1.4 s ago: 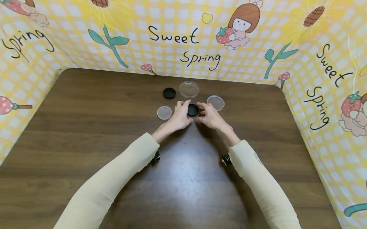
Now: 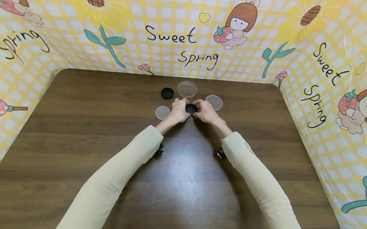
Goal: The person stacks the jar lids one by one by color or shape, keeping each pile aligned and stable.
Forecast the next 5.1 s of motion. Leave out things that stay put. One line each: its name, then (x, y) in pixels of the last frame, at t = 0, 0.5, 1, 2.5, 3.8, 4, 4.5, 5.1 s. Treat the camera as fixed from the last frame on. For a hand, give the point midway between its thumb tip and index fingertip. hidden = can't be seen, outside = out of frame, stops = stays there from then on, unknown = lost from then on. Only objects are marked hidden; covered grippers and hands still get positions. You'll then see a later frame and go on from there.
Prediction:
black jar lid: (191, 109) (191, 110) (185, 115) (167, 129) stops
left hand: (184, 109) (184, 110) (178, 115) (158, 130) (157, 130) (157, 130) (156, 128) (150, 121)
right hand: (187, 109) (187, 111) (183, 115) (165, 130) (164, 129) (164, 130) (164, 128) (169, 122)

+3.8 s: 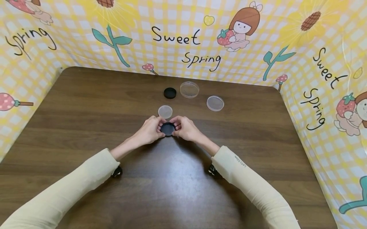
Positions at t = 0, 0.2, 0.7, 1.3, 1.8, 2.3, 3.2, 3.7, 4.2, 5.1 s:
left hand: (159, 129) (159, 129) (158, 127) (153, 119) (150, 109) (153, 98) (160, 88) (160, 94) stops
right hand: (166, 128) (166, 128) (167, 127) (172, 121) (172, 113) (173, 103) (168, 94) (167, 94) stops

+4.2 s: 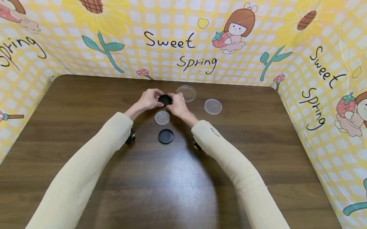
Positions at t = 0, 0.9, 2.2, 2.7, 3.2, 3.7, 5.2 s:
black jar lid: (165, 100) (165, 100) (167, 105) (166, 111) (167, 121) (166, 130) (166, 134)
left hand: (157, 100) (157, 99) (159, 106) (159, 112) (159, 122) (158, 131) (158, 135)
right hand: (162, 100) (162, 99) (165, 106) (164, 112) (165, 121) (164, 130) (164, 134)

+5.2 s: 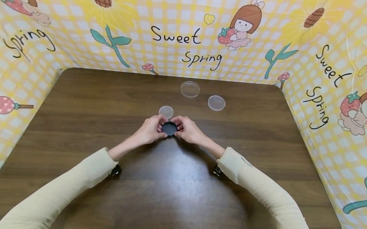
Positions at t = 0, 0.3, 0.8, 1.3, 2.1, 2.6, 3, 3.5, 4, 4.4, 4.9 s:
left hand: (161, 128) (162, 129) (162, 129) (161, 124) (165, 110) (171, 102) (174, 94) (178, 90) (180, 89) stops
right hand: (168, 128) (168, 128) (167, 128) (171, 126) (185, 115) (188, 108) (190, 97) (193, 90) (190, 89) stops

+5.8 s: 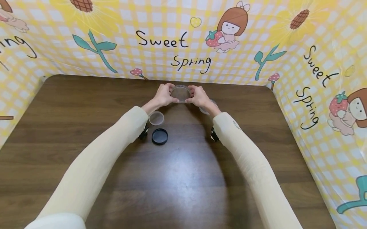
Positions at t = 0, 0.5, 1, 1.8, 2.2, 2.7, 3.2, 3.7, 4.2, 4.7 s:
large clear plastic lid: (181, 94) (181, 94) (180, 95) (183, 105) (185, 113) (190, 122) (196, 129) (198, 134) stops
left hand: (171, 94) (170, 94) (169, 96) (172, 106) (174, 113) (178, 122) (184, 129) (187, 133) stops
right hand: (181, 94) (181, 94) (181, 95) (184, 105) (186, 113) (190, 122) (197, 130) (199, 134) stops

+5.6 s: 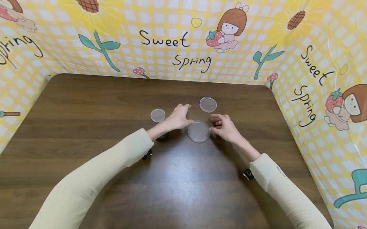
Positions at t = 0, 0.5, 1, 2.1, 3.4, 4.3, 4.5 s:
medium translucent plastic lid: (208, 104) (208, 104) (208, 104) (209, 103) (207, 112) (201, 127) (200, 129)
left hand: (186, 113) (193, 106) (196, 103) (199, 104) (196, 111) (191, 125) (191, 127)
right hand: (204, 123) (209, 111) (210, 105) (207, 104) (205, 112) (200, 126) (200, 128)

